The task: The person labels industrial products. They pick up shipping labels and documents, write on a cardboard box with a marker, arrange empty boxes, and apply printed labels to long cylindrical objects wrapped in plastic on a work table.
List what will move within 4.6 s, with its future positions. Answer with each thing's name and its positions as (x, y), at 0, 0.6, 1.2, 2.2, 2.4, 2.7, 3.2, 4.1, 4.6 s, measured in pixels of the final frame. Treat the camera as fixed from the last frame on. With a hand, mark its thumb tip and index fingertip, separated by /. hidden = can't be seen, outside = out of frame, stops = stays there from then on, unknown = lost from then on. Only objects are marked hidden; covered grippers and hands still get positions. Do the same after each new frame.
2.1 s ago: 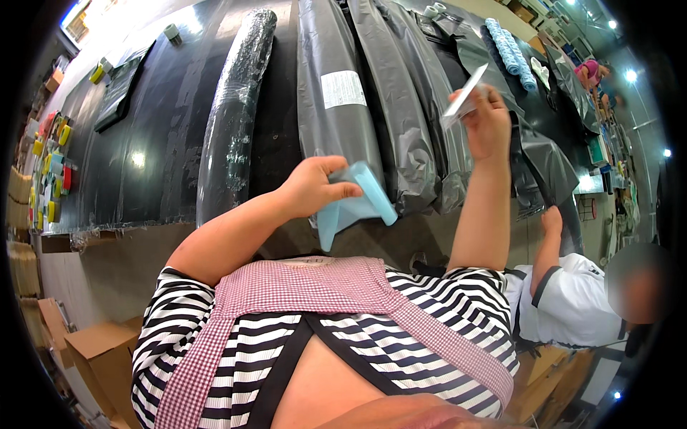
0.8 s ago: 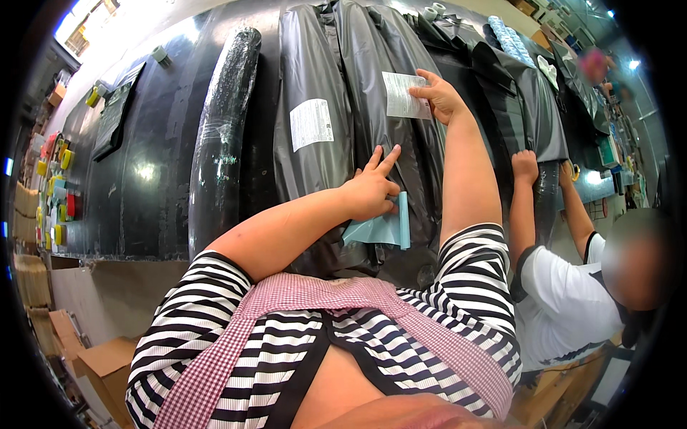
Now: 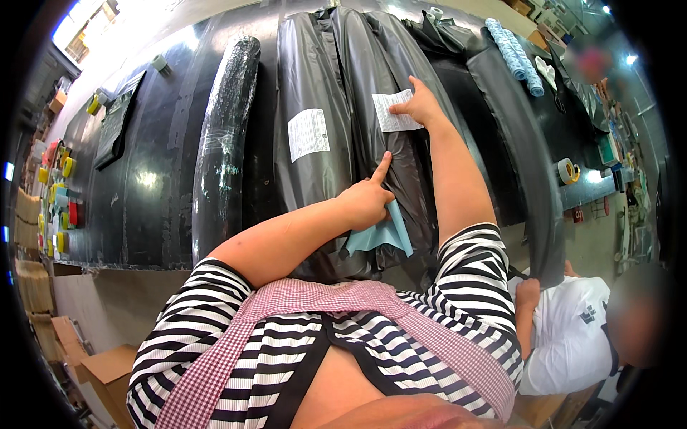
white printed label: (396, 110) (383, 108) (384, 119) stops
light blue backing paper: (381, 233) (381, 233) (357, 215) (122, 338) (118, 327) (107, 317) (93, 299) hidden hidden
roll of labels with blue backing: hidden hidden hidden (59, 204) (59, 204) (59, 204) (64, 196) (42, 244) (43, 260)
left hand: (379, 212)/(386, 207) (378, 215)/(387, 205) (348, 196)/(340, 183) (119, 346)/(122, 343) (116, 331)/(119, 333) (108, 321)/(110, 323) (92, 303)/(94, 305) (47, 254)/(47, 242) (51, 267)/(49, 260)
right hand: (392, 110)/(412, 78) (372, 116)/(386, 89) (454, 181)/(455, 148) (89, 299)/(76, 285) (73, 276)/(64, 265) (60, 227)/(59, 223) (67, 190)/(66, 184) (50, 247)/(49, 241) (47, 270)/(51, 254)

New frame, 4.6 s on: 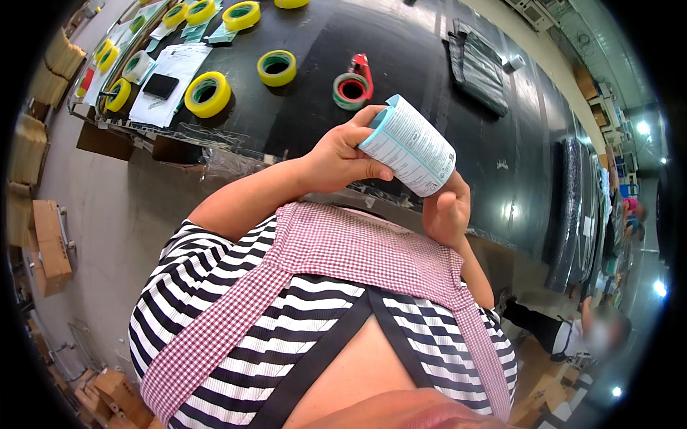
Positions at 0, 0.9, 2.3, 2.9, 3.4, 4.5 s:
white printed label: hidden hidden (574, 321) (582, 337) (586, 333) (620, 269)
roll of labels with blue backing: (409, 147) (546, 292) (570, 311) (574, 323) (567, 308) (594, 280)
left hand: (391, 179)/(403, 157) (526, 298)/(539, 290) (561, 319)/(565, 313) (562, 321)/(566, 320) (560, 312)/(564, 310) (588, 281)/(589, 276)
right hand: (450, 198)/(428, 153) (529, 310)/(532, 303) (563, 330)/(565, 326) (573, 345)/(573, 340) (581, 336)/(577, 332) (615, 272)/(616, 266)

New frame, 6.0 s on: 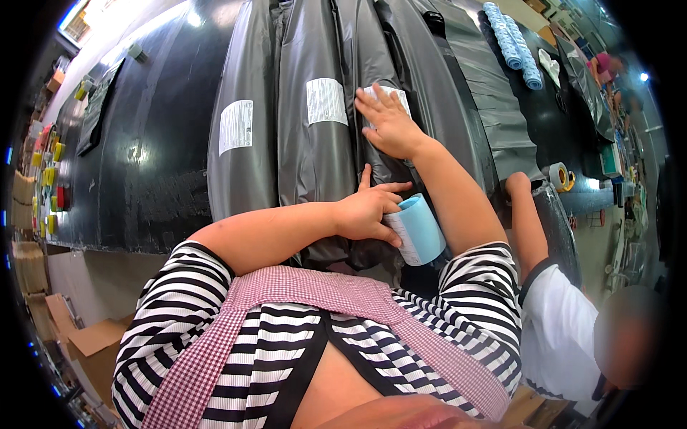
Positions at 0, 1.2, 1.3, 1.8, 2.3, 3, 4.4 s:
white printed label: hidden hidden hidden (407, 177) (575, 110) (450, 107) (441, 110)
roll of labels with blue backing: (414, 230) (402, 202) (401, 198) (393, 179) (408, 201) (416, 233) (417, 229)
light blue backing paper: hidden hidden hidden hidden (427, 179) (445, 211) (442, 197)
left hand: (394, 244)/(400, 228) (393, 215)/(392, 208) (390, 207)/(390, 204) (384, 195)/(371, 186) (393, 215)/(386, 199) (399, 244)/(398, 227) (400, 244)/(403, 227)
right hand: (368, 126)/(358, 103) (401, 231)/(427, 203) (399, 224)/(424, 199) (422, 203)/(423, 192) (595, 136)/(589, 124) (471, 133)/(455, 113) (434, 125)/(457, 92)

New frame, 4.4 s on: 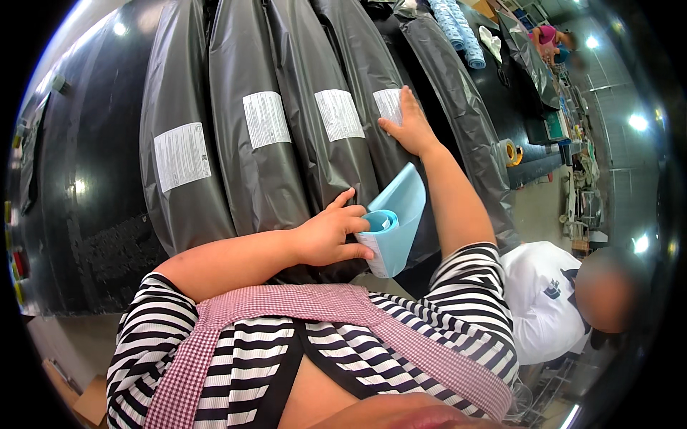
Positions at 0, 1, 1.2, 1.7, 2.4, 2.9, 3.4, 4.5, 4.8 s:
roll of labels with blue backing: (383, 240) (323, 291) (262, 315) (131, 389) (88, 396) (60, 371) hidden hidden hidden
light blue backing paper: (404, 204) (377, 276) (317, 297) (158, 373) (78, 370) (54, 346) (43, 319) (31, 277) (31, 278)
left hand: (369, 258)/(368, 240) (320, 281)/(321, 258) (251, 315)/(257, 290) (108, 373)/(122, 372) (75, 390)/(78, 384) unknown
right hand: (382, 122)/(405, 86) (349, 292)/(359, 252) (296, 321)/(309, 298) (111, 381)/(123, 380) (75, 391)/(76, 382) unknown

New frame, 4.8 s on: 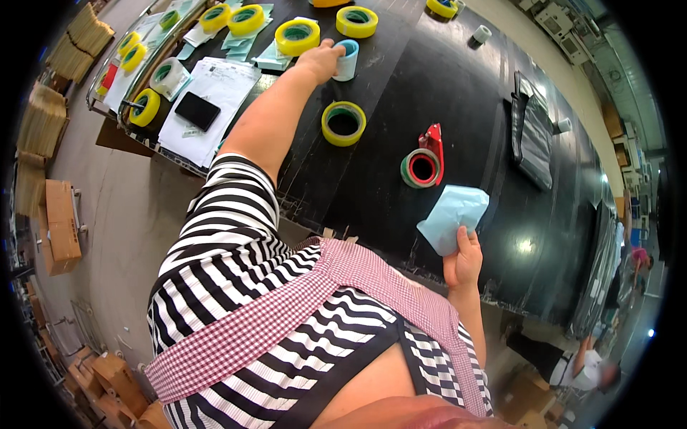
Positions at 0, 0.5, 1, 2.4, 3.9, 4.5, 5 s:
light blue backing paper: (453, 218) (346, 193) (198, 177) (273, 224) hidden hidden hidden
strip of barcode stickers: (193, 131) hidden hidden hidden (128, 111) (162, 70) (153, 67)
black smartphone: (198, 110) (198, 110) (198, 110) (198, 110) (202, 113) (214, 121) (214, 121)
left hand: (333, 67)/(338, 55) (303, 210)/(317, 186) (201, 175)/(207, 177) (208, 221)/(203, 220) (139, 130)/(137, 123) (170, 96)/(171, 80) (165, 69)/(180, 46)
right hand: (463, 227)/(460, 214) (341, 190)/(333, 184) (354, 216)/(350, 212) (486, 313)/(481, 307) (211, 129)/(214, 96) (183, 81)/(190, 78) (169, 82)/(178, 76)

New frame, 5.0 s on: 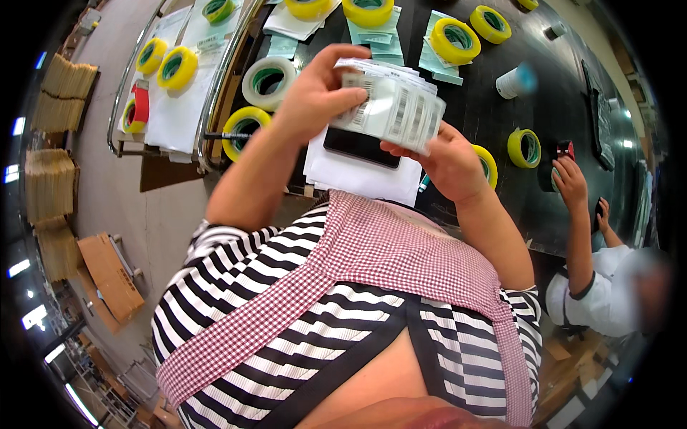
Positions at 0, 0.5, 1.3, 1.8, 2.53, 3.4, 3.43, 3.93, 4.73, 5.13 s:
strip of barcode stickers: (393, 107) (434, 109) (437, 117) (448, 132) (440, 128) (489, 154) (487, 153) (380, 100) (350, 106) (372, 90)
large yellow tape roll: (478, 169) (478, 169) (478, 169) (478, 169) (478, 169) (478, 169) (478, 169) (478, 175) (503, 176) (503, 176)
teal and white pen: (424, 182) (424, 182) (424, 182) (424, 182) (424, 182) (424, 182) (424, 182) (424, 182) (475, 137) (458, 117)
left hand: (364, 97)/(367, 57) (407, 110)/(414, 116) (417, 129)/(415, 129) (429, 140)/(427, 139) (418, 133)/(424, 119) (474, 158)/(473, 153) (474, 158)/(472, 152) (369, 102)/(367, 99) (338, 107)/(339, 100) (360, 88)/(365, 84)
right hand: (426, 136)/(407, 116) (437, 130)/(432, 113) (439, 140)/(435, 125) (450, 151)/(446, 136) (445, 154)/(444, 136) (490, 167)/(486, 155) (490, 166)/(485, 154) (453, 188)/(461, 154) (462, 134)/(466, 133) (443, 112)/(444, 111)

